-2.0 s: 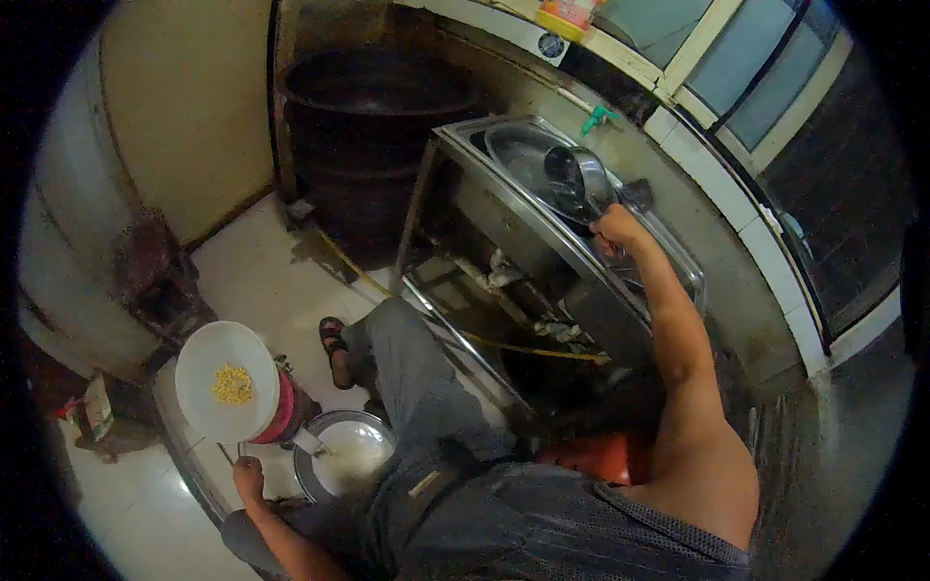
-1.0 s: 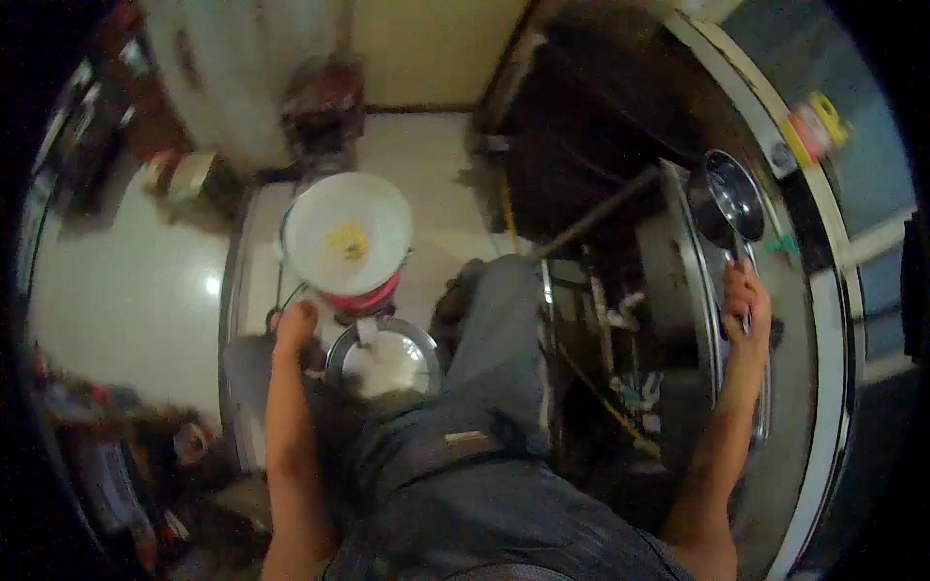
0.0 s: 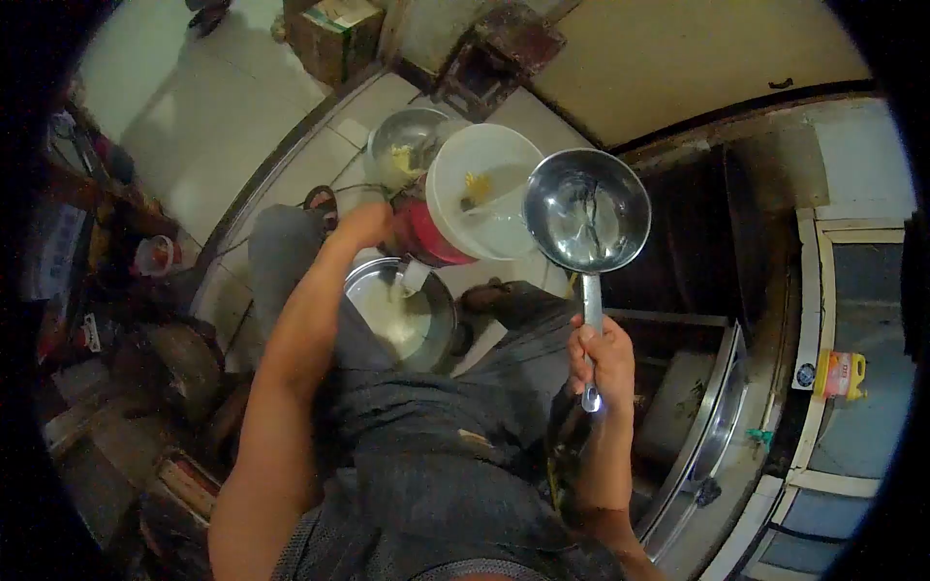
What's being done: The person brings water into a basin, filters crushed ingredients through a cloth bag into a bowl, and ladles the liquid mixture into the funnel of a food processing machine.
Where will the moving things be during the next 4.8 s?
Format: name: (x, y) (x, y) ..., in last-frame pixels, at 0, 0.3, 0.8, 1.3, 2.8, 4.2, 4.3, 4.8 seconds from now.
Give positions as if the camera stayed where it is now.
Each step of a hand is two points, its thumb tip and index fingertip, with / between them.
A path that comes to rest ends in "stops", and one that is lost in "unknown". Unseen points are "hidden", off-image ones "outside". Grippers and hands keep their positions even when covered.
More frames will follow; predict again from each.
steel ladle with long handle: (587, 214) (588, 219) (612, 213) (616, 215) (616, 200) (612, 219) stops
right hand: (584, 325)/(576, 323) (586, 330)/(577, 326) (610, 327)/(598, 322) (609, 322)/(598, 318) (607, 297)/(597, 295) (597, 327)/(590, 321) stops

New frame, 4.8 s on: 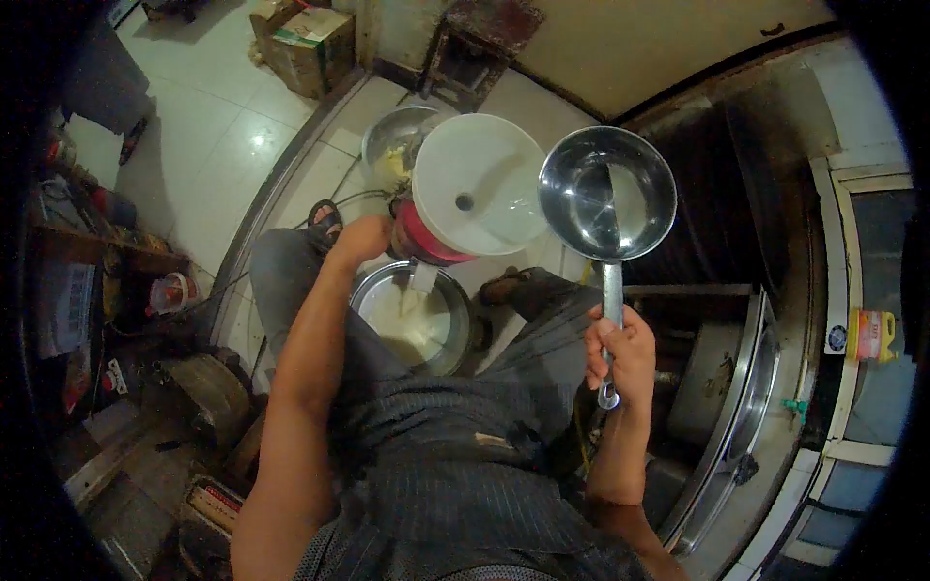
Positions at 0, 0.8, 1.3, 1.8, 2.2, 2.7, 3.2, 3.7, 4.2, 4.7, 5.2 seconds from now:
steel ladle with long handle: (607, 196) (606, 197) (603, 196) (616, 196) (724, 274) (777, 418) (782, 412) (782, 403) (739, 253) (557, 192) (705, 236)
left hand: (386, 232)/(384, 233) (387, 231)/(383, 234) (389, 231)/(388, 232) (389, 210)/(381, 211) (382, 211)/(373, 206) (371, 193)/(364, 189) (326, 140)/(333, 140) (346, 168)/(351, 168) (385, 182)/(387, 182) (378, 189)/(383, 187) (400, 150)/(402, 142)
right hand: (602, 319)/(596, 312) (602, 319)/(595, 313) (595, 321)/(592, 315) (625, 309)/(604, 304) (709, 364)/(692, 353) (749, 444)/(742, 450) (751, 437)/(744, 442) (759, 434)/(753, 438) (724, 363)/(711, 356) (562, 325)/(578, 309) (683, 359)/(674, 363)

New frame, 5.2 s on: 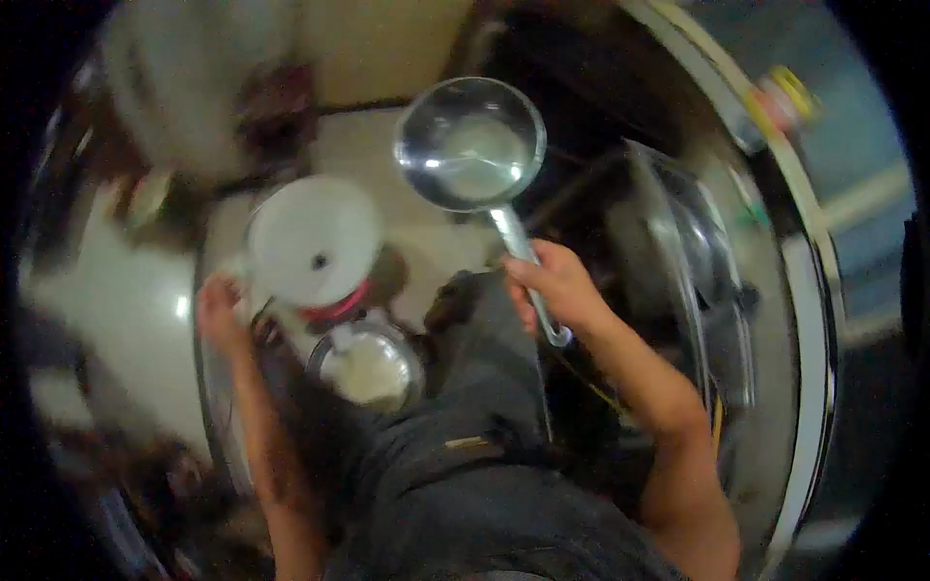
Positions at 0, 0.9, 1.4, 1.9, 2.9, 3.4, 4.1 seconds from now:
steel ladle with long handle: (471, 147) (716, 336) stops
large shiny steel basin: (700, 240) (700, 240) (679, 227) (665, 224) (696, 239) (645, 211) (448, 195)
left hand: (218, 282)/(220, 273) (614, 179)/(615, 172) (639, 163)/(626, 155) (631, 164)/(620, 159) (649, 164)/(629, 158) (573, 120)/(548, 117) (350, 172)/(338, 171)
right hand: (509, 266)/(513, 273) (743, 397)/(746, 392) (709, 260)/(710, 263) (698, 268)/(698, 269) (741, 256)/(741, 271) (709, 207)/(706, 219) (529, 179)/(532, 194)

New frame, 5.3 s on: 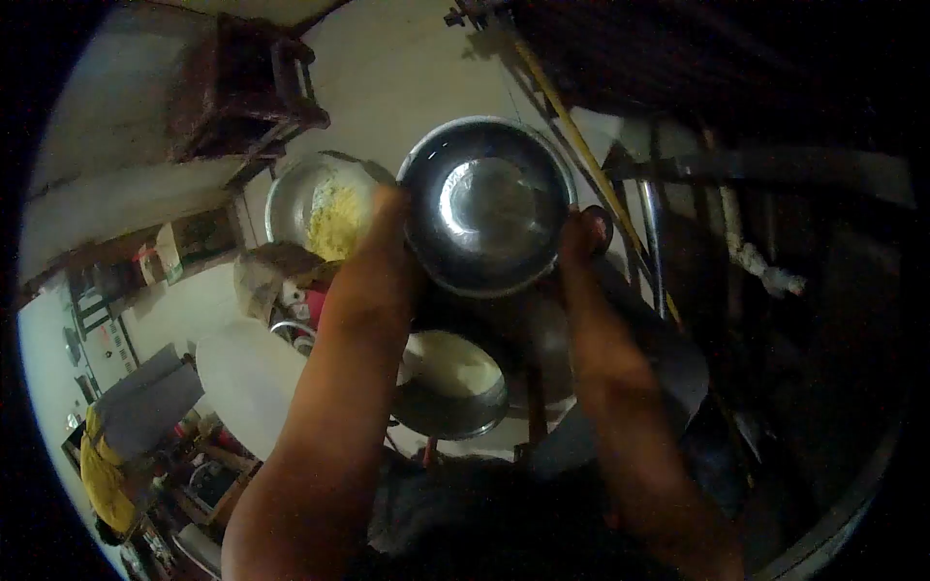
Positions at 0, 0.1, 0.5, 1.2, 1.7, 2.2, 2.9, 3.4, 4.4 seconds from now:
large shiny steel basin: (485, 206) (483, 206) (468, 208) (481, 239) stops
deep aluminum basin: hidden hidden hidden outside (212, 579) outside hidden (893, 359) hidden
left hand: (408, 193)/(403, 198) (409, 191)/(403, 195) (414, 194)/(404, 194) (66, 350)/(51, 322) (205, 555)/(208, 554) (193, 540)/(187, 539) unknown
right hand: (569, 211)/(576, 213) (563, 215)/(568, 213) (545, 208)/(539, 209) (420, 173)/(418, 168) (163, 413)/(179, 390) outside unknown

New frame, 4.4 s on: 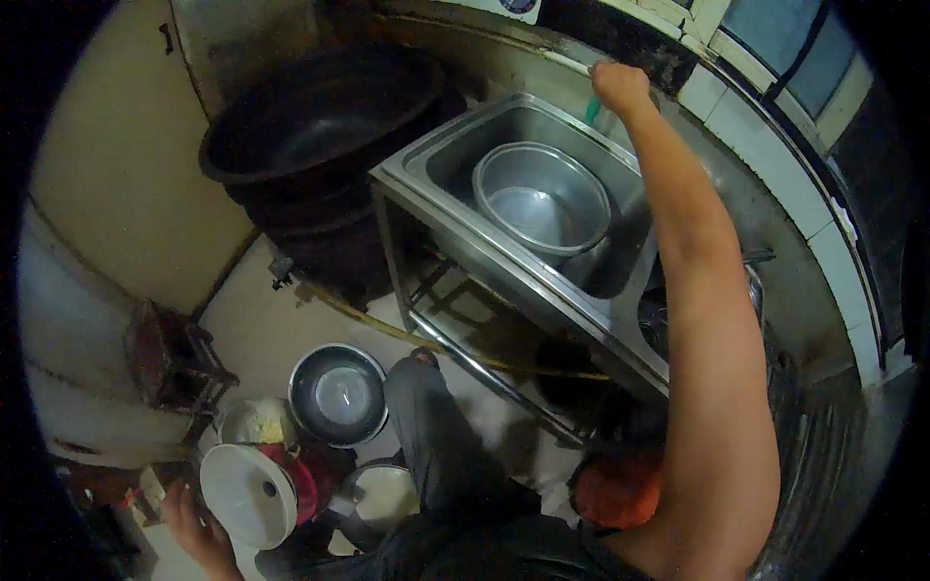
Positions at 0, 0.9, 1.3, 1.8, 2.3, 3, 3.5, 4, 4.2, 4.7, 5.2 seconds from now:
green plastic tap: (596, 103) (591, 105) (596, 105) (595, 109) (502, 126) hidden hidden hidden hidden hidden hidden
left hand: (194, 510)/(183, 488) (193, 507)/(185, 489) (195, 520)/(183, 504) (202, 539)/(191, 524) (179, 519)/(158, 507) (238, 452)/(226, 426) (237, 444)/(227, 423) unknown
right hand: (600, 77)/(601, 78) (597, 73)/(601, 77) (602, 74)/(604, 76) (608, 77)/(611, 78) (276, 225)/(279, 216) (273, 397)/(283, 395) (282, 394)/(291, 391) (284, 399)/(293, 395) (284, 399)/(293, 396) (285, 404)/(294, 400) (283, 405)/(300, 396)

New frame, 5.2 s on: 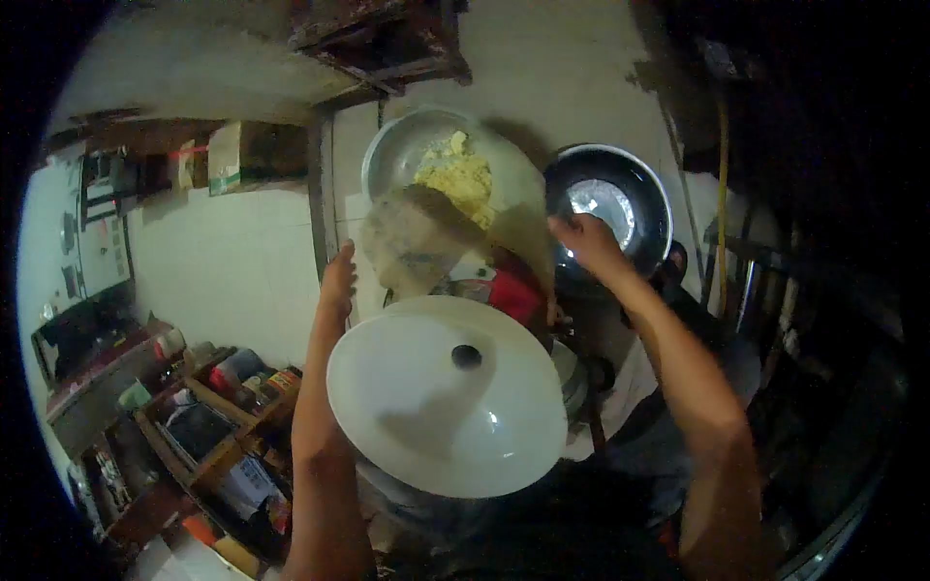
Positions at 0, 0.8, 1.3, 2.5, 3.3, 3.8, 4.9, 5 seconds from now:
metal bowl of yellow pulp: (436, 170) (436, 170) (436, 170) (436, 170) (436, 170) (443, 154) (571, 180) (561, 181)
translucent filter bag: (516, 196) (461, 188) (441, 177) (420, 175) (378, 181) (380, 182) (328, 177) (325, 174)
left hand: (348, 244)/(353, 255) (395, 264)/(393, 263) (366, 227)/(356, 215) (355, 230)/(354, 211) (353, 179)/(361, 186) (352, 192)/(366, 212) (307, 179)/(318, 201) (305, 177)/(319, 197)
right hand: (549, 224)/(571, 221) (486, 202)/(484, 196) (460, 190)/(459, 170) (492, 195)/(490, 168) (460, 141)/(473, 129) (488, 172)/(483, 178) (631, 214)/(667, 182) (622, 220)/(660, 184)

